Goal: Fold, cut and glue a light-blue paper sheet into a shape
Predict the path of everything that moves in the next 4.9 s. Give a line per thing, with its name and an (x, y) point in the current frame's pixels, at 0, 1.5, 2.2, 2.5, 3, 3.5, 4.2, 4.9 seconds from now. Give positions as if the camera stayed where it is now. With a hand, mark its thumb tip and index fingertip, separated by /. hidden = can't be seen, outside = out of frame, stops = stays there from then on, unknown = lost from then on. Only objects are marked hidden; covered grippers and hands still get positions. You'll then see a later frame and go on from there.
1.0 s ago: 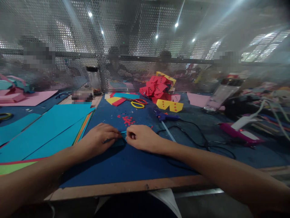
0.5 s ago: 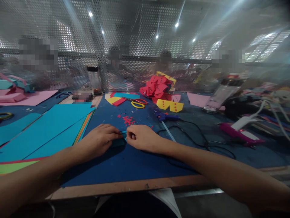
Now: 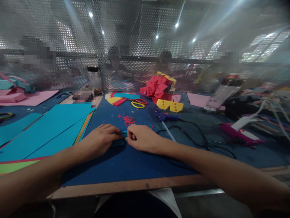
left hand: (110, 137)/(123, 139) (108, 138)/(124, 139) (109, 138)/(124, 139) (108, 138)/(124, 140) (108, 137)/(123, 138) (108, 138)/(121, 138) (120, 145)/(120, 141) (118, 142)/(119, 143)
right hand: (129, 138)/(131, 139) (134, 139)/(124, 140) (137, 138)/(128, 141) (136, 139)/(131, 143) (133, 139)/(124, 138) (132, 139)/(124, 137) (134, 137)/(133, 141) (134, 133)/(134, 134)

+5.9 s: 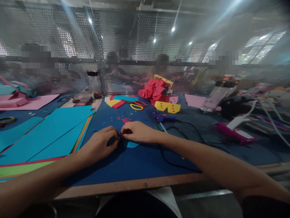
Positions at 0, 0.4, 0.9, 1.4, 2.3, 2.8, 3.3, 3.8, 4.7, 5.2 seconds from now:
folded light-blue paper: (125, 142) (125, 142) (126, 142) (126, 142) (125, 142) (125, 143) (125, 143) (124, 143) (120, 139) (118, 140)
left hand: (117, 139)/(117, 142) (117, 141)/(118, 141) (117, 140)/(117, 141) (116, 139)/(118, 140) (115, 140)/(119, 143) (114, 141)/(117, 144) (114, 141)/(117, 144) (110, 143)/(118, 145) stops
right hand: (124, 137)/(122, 137) (124, 137)/(121, 137) (123, 137)/(121, 137) (123, 138)/(121, 137) (123, 138)/(120, 137) (122, 138)/(120, 137) (123, 137)/(121, 137) (124, 138)/(121, 137) (121, 142)/(121, 137) (121, 142)/(120, 137)

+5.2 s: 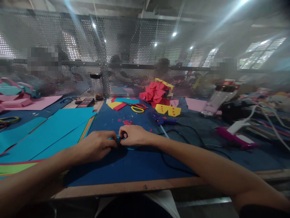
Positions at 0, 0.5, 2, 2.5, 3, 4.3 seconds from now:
right hand: (121, 143)/(121, 138) (124, 140)/(121, 139) (124, 141)/(121, 138) (123, 141)/(121, 138) (124, 140)/(121, 138) (127, 133)/(125, 134)

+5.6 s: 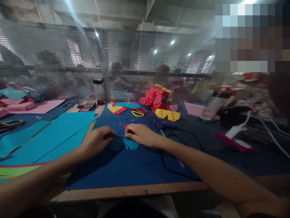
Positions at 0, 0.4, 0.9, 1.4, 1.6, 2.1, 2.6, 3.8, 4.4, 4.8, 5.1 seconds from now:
folded light-blue paper: (122, 143) (121, 134) (132, 146) (113, 152) (115, 115) (123, 107) (120, 117) (114, 138) (115, 135) (111, 129) (110, 129)
left hand: (112, 137)/(116, 136) (110, 131)/(112, 131) (112, 125)/(111, 126) (125, 136)/(124, 134) (116, 123)/(116, 123) (112, 118)/(115, 122) (112, 120)/(115, 126) (115, 123)/(111, 125) (122, 132)/(122, 132) (118, 128)/(117, 129) (120, 132)/(118, 132)
right hand: (125, 136)/(127, 136) (127, 127)/(129, 129) (133, 113)/(129, 111) (124, 136)/(123, 135) (131, 117)/(131, 118) (132, 114)/(133, 115) (128, 123)/(131, 123) (119, 137)/(121, 137) (120, 134)/(124, 140) (119, 137)/(123, 141) (119, 137)/(123, 141)

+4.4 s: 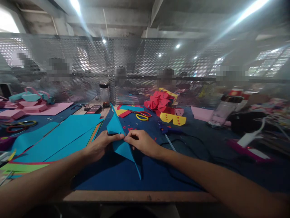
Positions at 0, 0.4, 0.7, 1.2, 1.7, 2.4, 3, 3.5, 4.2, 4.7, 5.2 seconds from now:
folded light-blue paper: (119, 138) (115, 133) (114, 132) (113, 130) (113, 130) (112, 129) (112, 128) stops
left hand: (126, 136)/(126, 135) (122, 131)/(121, 132) (124, 135)/(122, 136) (124, 134)/(120, 133) (125, 136)/(121, 133) (124, 141)/(121, 134) (123, 141)/(122, 135) (122, 141)/(122, 139) (125, 142)/(124, 141) stops
right hand: (124, 137)/(128, 143) (123, 140)/(127, 144) (123, 140)/(127, 145) (125, 137)/(126, 142) (126, 142)/(125, 142) (126, 144)/(124, 143) (126, 143)/(125, 143) (125, 144)/(126, 143) stops

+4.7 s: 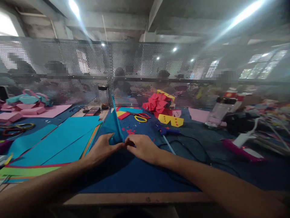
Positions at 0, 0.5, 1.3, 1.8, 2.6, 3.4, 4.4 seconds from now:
left hand: (124, 144)/(122, 142) (124, 142)/(121, 143) (123, 137)/(122, 136) (123, 136)/(123, 137) (125, 137)/(124, 139) (124, 136)/(123, 138) (124, 139)/(123, 138)
right hand: (127, 146)/(125, 146) (126, 147)/(126, 147) (124, 143)/(126, 145) stops

